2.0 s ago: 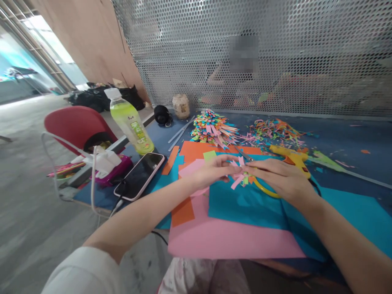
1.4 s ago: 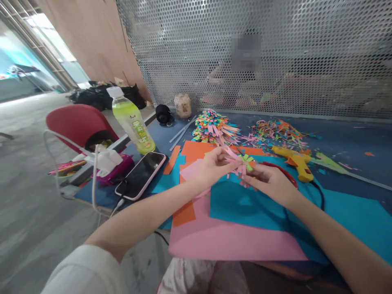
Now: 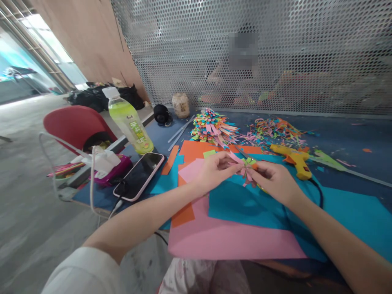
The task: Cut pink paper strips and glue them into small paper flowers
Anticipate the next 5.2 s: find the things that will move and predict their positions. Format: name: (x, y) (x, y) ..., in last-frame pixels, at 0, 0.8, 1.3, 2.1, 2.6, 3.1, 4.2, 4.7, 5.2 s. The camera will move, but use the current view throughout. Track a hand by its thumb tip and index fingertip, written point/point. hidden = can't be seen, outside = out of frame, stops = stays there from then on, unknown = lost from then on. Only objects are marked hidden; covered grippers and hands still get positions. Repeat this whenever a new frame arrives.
pink and green paper flower: (246, 166) (245, 165) (236, 153) (235, 155) (229, 149) (227, 147) stops
yellow hot glue gun: (294, 157) (294, 157) (294, 157) (287, 140) (283, 130) (272, 137) stops
left hand: (243, 166)/(241, 164) (244, 167)/(241, 165) (233, 154)/(229, 154) (232, 155)/(228, 157) (228, 150)/(224, 151) (225, 148)/(221, 150) stops

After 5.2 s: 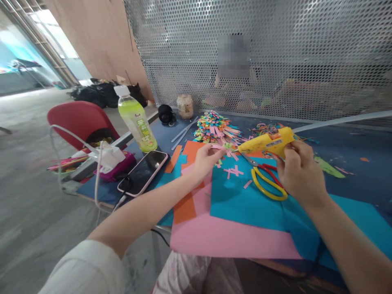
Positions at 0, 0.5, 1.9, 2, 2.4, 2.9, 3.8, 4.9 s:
pink and green paper flower: (228, 148) (228, 148) (239, 157) (241, 159) (243, 161) (244, 163) stops
yellow hot glue gun: (272, 142) (273, 142) (302, 161) stops
left hand: (228, 149)/(223, 152) (227, 148)/(223, 151) (236, 156)/(231, 159) (239, 159)/(234, 162) (240, 161)/(234, 162) (242, 163)/(236, 163) (245, 165)/(240, 163) (245, 164)/(240, 165)
right hand: (279, 157)/(280, 147) (277, 157)/(280, 147) (261, 162)/(264, 159) (254, 169)/(255, 168) (251, 177)/(251, 178) (250, 179)/(253, 181) (250, 178)/(258, 185) (256, 173)/(258, 181)

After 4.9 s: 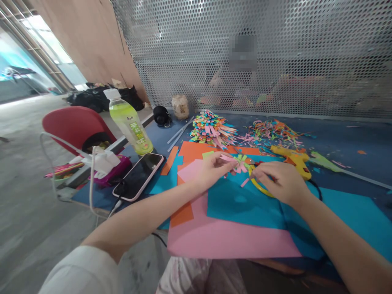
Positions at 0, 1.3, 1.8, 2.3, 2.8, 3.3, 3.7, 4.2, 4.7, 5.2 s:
pink and green paper flower: (241, 163) (242, 174) (241, 173) (242, 173) (242, 173) (246, 167) (240, 172) (240, 172) (241, 172) (243, 170)
left hand: (240, 162)/(235, 163) (228, 156)/(228, 150) (237, 165)/(241, 154) (239, 166)/(242, 159) (236, 162)/(239, 155) (238, 169)/(239, 179) (242, 177)/(238, 179) (241, 177)/(237, 179) (241, 179)/(236, 179) (229, 155)/(230, 156)
right hand: (252, 171)/(254, 179) (248, 174)/(248, 178) (249, 175)/(246, 176) (248, 175)/(246, 177) (248, 174)/(245, 176) (263, 169)/(250, 171) (259, 176)/(243, 176) (258, 174)/(247, 171) (257, 174)/(247, 172) (252, 174)/(250, 174)

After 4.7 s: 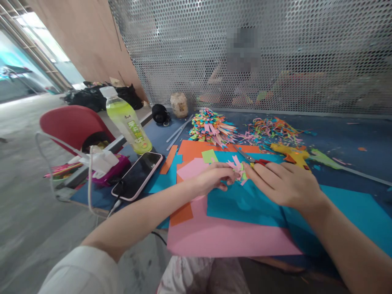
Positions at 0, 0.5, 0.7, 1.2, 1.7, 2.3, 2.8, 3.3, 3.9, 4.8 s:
left hand: (241, 177)/(236, 177) (228, 153)/(230, 154) (233, 157)/(239, 160) (235, 159)/(240, 164) (239, 166)/(237, 176) (239, 175)/(236, 178) (239, 173)/(236, 179) (239, 174)/(237, 178) (230, 158)/(229, 153) (237, 162)/(237, 157)
right hand: (257, 172)/(247, 170) (252, 172)/(250, 172) (249, 173)/(251, 177) (250, 173)/(250, 177) (260, 167)/(250, 165) (257, 170)/(247, 167) (257, 169)/(248, 166) (257, 170)/(248, 168) (250, 172)/(249, 175) (249, 174)/(249, 179)

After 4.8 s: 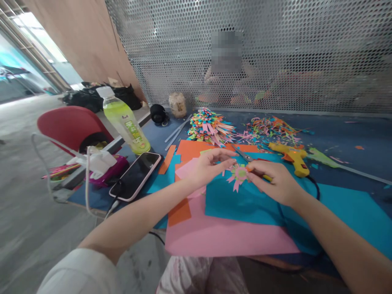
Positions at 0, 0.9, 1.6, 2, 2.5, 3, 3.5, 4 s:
pink and green paper flower: (240, 174) (238, 182) (248, 164) (252, 152) (249, 156) (250, 153) (243, 161) (241, 163)
left hand: (235, 161)/(235, 156) (238, 174)/(245, 170) (232, 169)/(236, 168) (244, 185)/(243, 179) (232, 161)/(235, 147) (240, 178)/(249, 174) (237, 165)/(237, 163) (232, 164)/(233, 166)
right hand: (246, 173)/(247, 179) (243, 181)/(247, 188) (253, 164)/(255, 172) (258, 154)/(258, 158) (255, 159)/(258, 164) (254, 157)/(257, 162) (248, 164)/(247, 169) (247, 167)/(247, 171)

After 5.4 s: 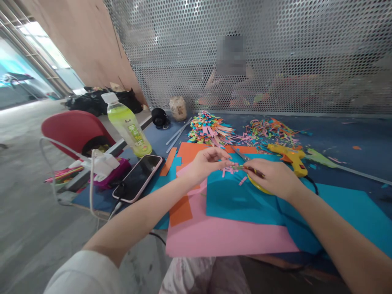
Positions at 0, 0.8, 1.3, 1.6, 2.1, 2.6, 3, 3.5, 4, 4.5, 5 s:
pink and green paper flower: (236, 167) (237, 166) (237, 165) (236, 165) (236, 165) (236, 165) (238, 165) (252, 152) (249, 154) (248, 155) (246, 156)
left hand: (232, 163)/(227, 159) (232, 162)/(225, 158) (229, 158)/(220, 161) (230, 163)/(230, 158) (230, 164)/(230, 156) (227, 154)/(228, 157) (230, 159)/(227, 161) (239, 199)/(239, 199) (257, 216)/(260, 223) (250, 246)/(276, 218) (249, 207)/(260, 169)
right hand: (246, 169)/(243, 169) (247, 169)/(243, 168) (248, 168)/(243, 167) (248, 168)/(243, 167) (248, 168)/(244, 167) (249, 168)/(244, 167) (249, 167)/(245, 167) (258, 156)/(258, 159) (255, 157)/(256, 163) (255, 158)/(255, 164) (254, 160)/(253, 164)

